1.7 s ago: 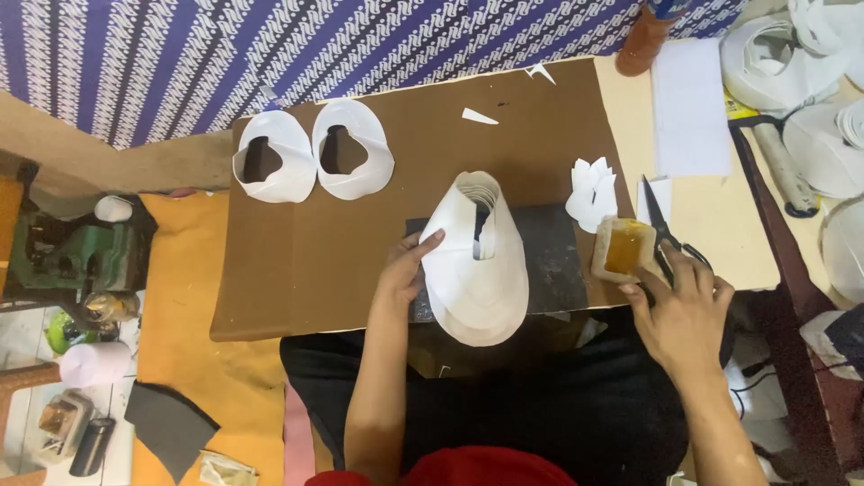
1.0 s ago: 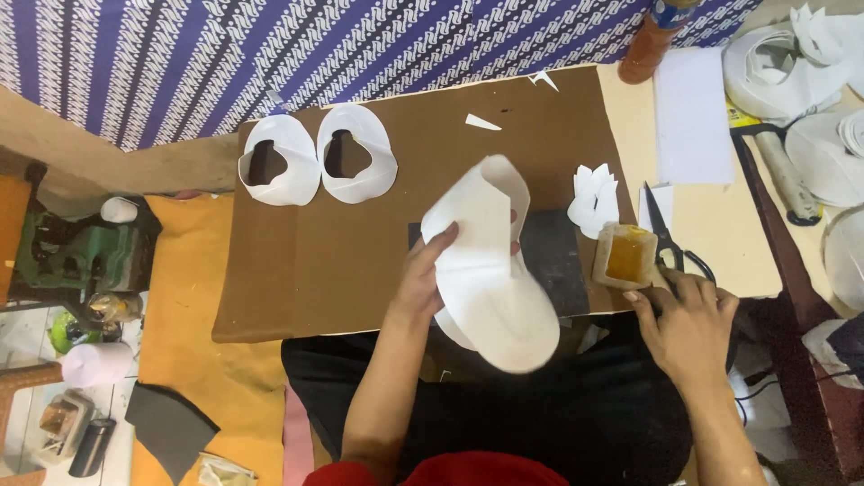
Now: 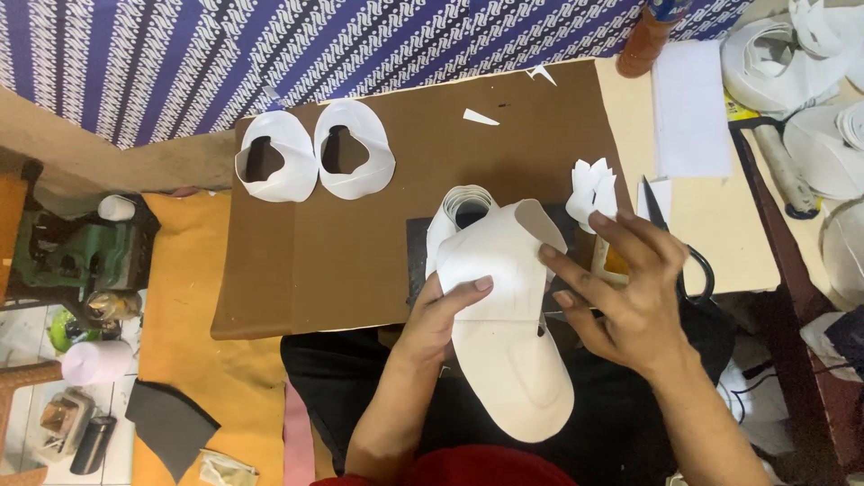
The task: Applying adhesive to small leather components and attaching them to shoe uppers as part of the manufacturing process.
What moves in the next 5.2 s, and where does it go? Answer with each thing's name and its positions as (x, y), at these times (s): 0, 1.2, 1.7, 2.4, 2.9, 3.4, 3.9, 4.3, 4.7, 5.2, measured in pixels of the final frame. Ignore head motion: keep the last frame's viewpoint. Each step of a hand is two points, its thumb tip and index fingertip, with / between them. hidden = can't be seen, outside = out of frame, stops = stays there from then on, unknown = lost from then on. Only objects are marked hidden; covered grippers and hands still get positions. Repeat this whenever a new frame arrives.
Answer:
white shoe upper: (505, 313) (504, 295) (499, 276) (503, 290) (490, 252) (476, 247) (472, 251) (480, 244) (476, 242) (490, 256)
left hand: (478, 287)/(491, 259) (475, 241)/(483, 230) (496, 261)/(491, 264) (495, 256)/(493, 263) (407, 273)/(459, 249) (455, 268)/(481, 243) (440, 253)/(474, 230) (430, 220)/(467, 202) (495, 262)/(498, 251) (489, 246)/(490, 242)
right hand: (557, 289)/(547, 255) (535, 312)/(537, 257) (530, 282)/(519, 247) (534, 289)/(513, 261) (522, 268)/(541, 254) (510, 267)/(511, 224) (517, 291)/(505, 263) (521, 279)/(523, 237) (515, 280)/(521, 268) (531, 289)/(528, 286)

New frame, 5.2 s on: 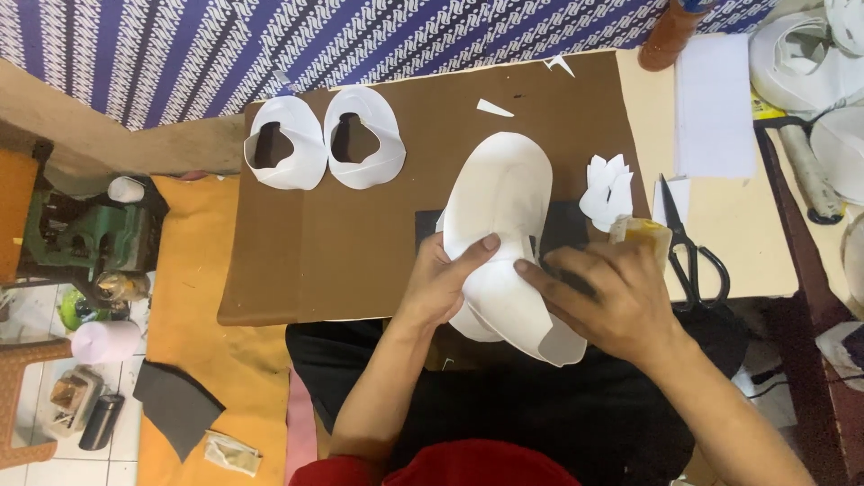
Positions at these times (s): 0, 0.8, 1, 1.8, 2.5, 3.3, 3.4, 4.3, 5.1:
white shoe upper: (502, 248) (492, 233) (477, 219) (463, 103) (450, 124) stops
white shoe upper: hidden hidden hidden hidden hidden hidden hidden (493, 246) (506, 294)
left hand: (502, 238)/(502, 234) (481, 223)/(481, 210) (449, 207)/(461, 188) (423, 108)/(432, 120) (431, 160)/(415, 171) (420, 158)/(408, 171) (424, 171)/(410, 184) (462, 220)/(477, 222) (468, 266)/(510, 229)
right hand: (543, 284)/(540, 280) (553, 304)/(568, 333) (616, 250)/(671, 206) (501, 108)/(531, 79) (490, 124)/(513, 96) (505, 135)/(518, 114) (527, 130)/(541, 115) (629, 253)/(640, 257) (639, 271)/(662, 288)

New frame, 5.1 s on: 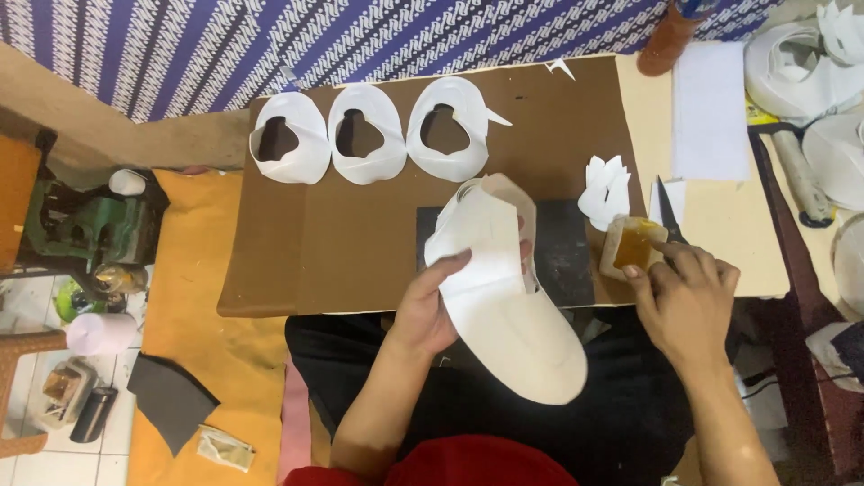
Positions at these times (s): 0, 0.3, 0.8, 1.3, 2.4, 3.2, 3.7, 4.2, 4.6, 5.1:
white shoe upper: (499, 289) (495, 305) (505, 321) (507, 318) (508, 290) (516, 296) (512, 302) (499, 253) (496, 256) (485, 261)
left hand: (462, 262)/(503, 227) (483, 280)/(497, 243) (476, 295)/(489, 267) (484, 290)/(488, 262) (479, 256)/(485, 244) (511, 282)/(507, 257) (500, 268)/(504, 239) (466, 287)/(494, 261) (459, 289)/(490, 266) (438, 261)/(477, 241)
right hand: (629, 268)/(652, 284) (572, 313)/(559, 272) (555, 291)/(539, 259) (569, 307)/(537, 274) (544, 293)/(552, 240) (555, 298)/(539, 266) (547, 300)/(545, 249) (524, 255)/(538, 212) (524, 263)/(517, 236) (536, 287)/(536, 275)

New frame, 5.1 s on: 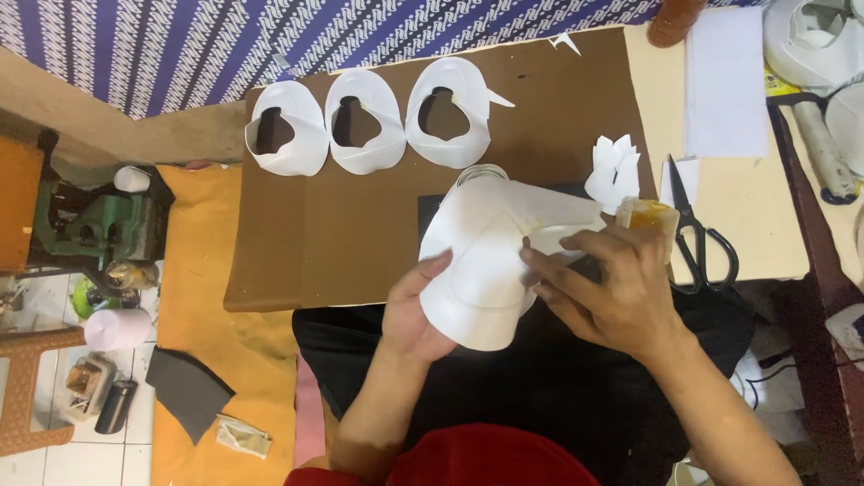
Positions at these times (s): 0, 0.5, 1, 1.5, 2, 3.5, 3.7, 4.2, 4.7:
white shoe upper: (489, 257) (478, 239) (477, 240) (495, 232) (470, 215) (509, 264) (509, 261) (504, 252) (505, 249)
left hand: (439, 257)/(480, 236) (475, 281)/(483, 238) (464, 266)/(486, 234) (502, 285)/(499, 238) (464, 243)/(469, 226) (490, 266)/(500, 267) (493, 268)/(500, 275) (481, 246)/(493, 249) (482, 230)/(489, 232)
right hand: (539, 285)/(540, 272) (529, 271)/(532, 236) (522, 278)/(526, 257) (545, 267)/(554, 238) (622, 258)/(653, 238) (568, 285)/(540, 266) (565, 279)/(550, 256) (553, 303)/(533, 283) (555, 306)/(563, 314)

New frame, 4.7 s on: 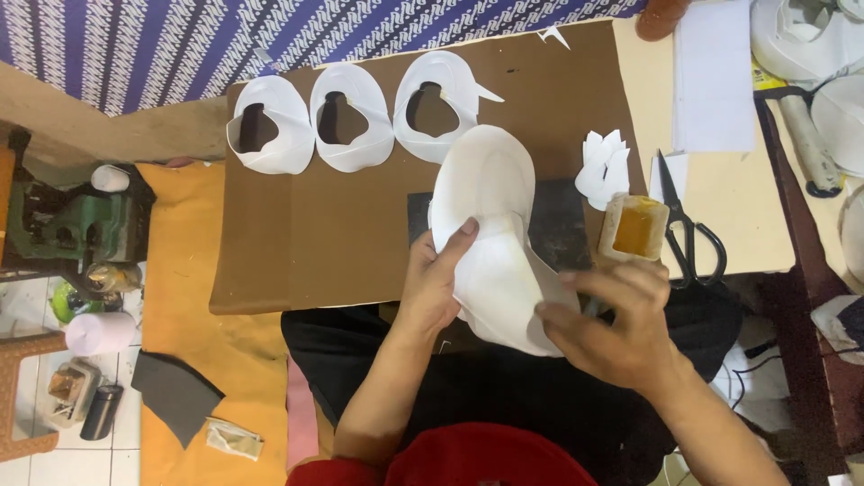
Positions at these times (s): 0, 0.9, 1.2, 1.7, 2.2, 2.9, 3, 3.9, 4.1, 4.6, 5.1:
white shoe upper: (495, 243) (543, 89) (528, 88) (529, 96) stops
stack of white shoe uppers: (482, 249) (482, 249) (482, 249) (482, 249) (482, 249) (482, 249) (482, 249) (520, 246) (611, 157) (691, 95) (688, 92)
bunch of small white leather pieces: (602, 167) (602, 167) (602, 167) (602, 167) (602, 167) (602, 167) (602, 167) (602, 167) (602, 167) (602, 167) (616, 182)
left hand: (472, 225)/(479, 226) (486, 67)/(470, 68) (487, 83)/(479, 87) (469, 164)/(445, 152) (475, 230)/(426, 222) (476, 230)/(421, 218) (481, 228)/(424, 222) (460, 190)/(472, 174) (596, 70)/(575, 76) (628, 101)/(623, 94) (601, 179)/(585, 172)
right hand: (547, 301)/(555, 309) (596, 63)/(630, 41) (582, 87)/(609, 66) (656, 121)/(690, 80) (601, 241)/(635, 235) (623, 262)/(643, 259) (627, 263)/(649, 253) (620, 196)/(627, 175) (716, 152)/(757, 132) (742, 108)/(833, 65) (707, 198)/(826, 169)

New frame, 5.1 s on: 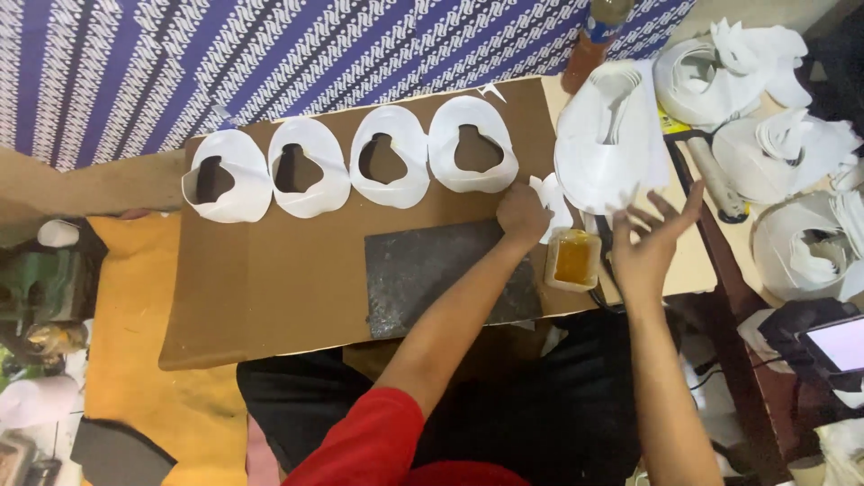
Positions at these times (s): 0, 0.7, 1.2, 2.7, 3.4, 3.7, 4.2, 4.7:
bunch of small white leather pieces: (551, 207) (505, 222) (520, 192) (512, 219) stops
left hand: (541, 205)/(527, 200) (504, 225)/(495, 224) (525, 219)/(521, 206) (421, 271)/(393, 269) (435, 268)/(428, 245) (436, 268)/(428, 245) (431, 264)/(429, 246) (422, 252)/(430, 245)
right hand: (622, 215)/(703, 183) (614, 266)/(684, 230) (618, 275)/(687, 242) (574, 275)/(587, 257) (455, 238)/(432, 230) (456, 234)/(431, 231) (460, 239)/(436, 240) (474, 258)/(448, 256)

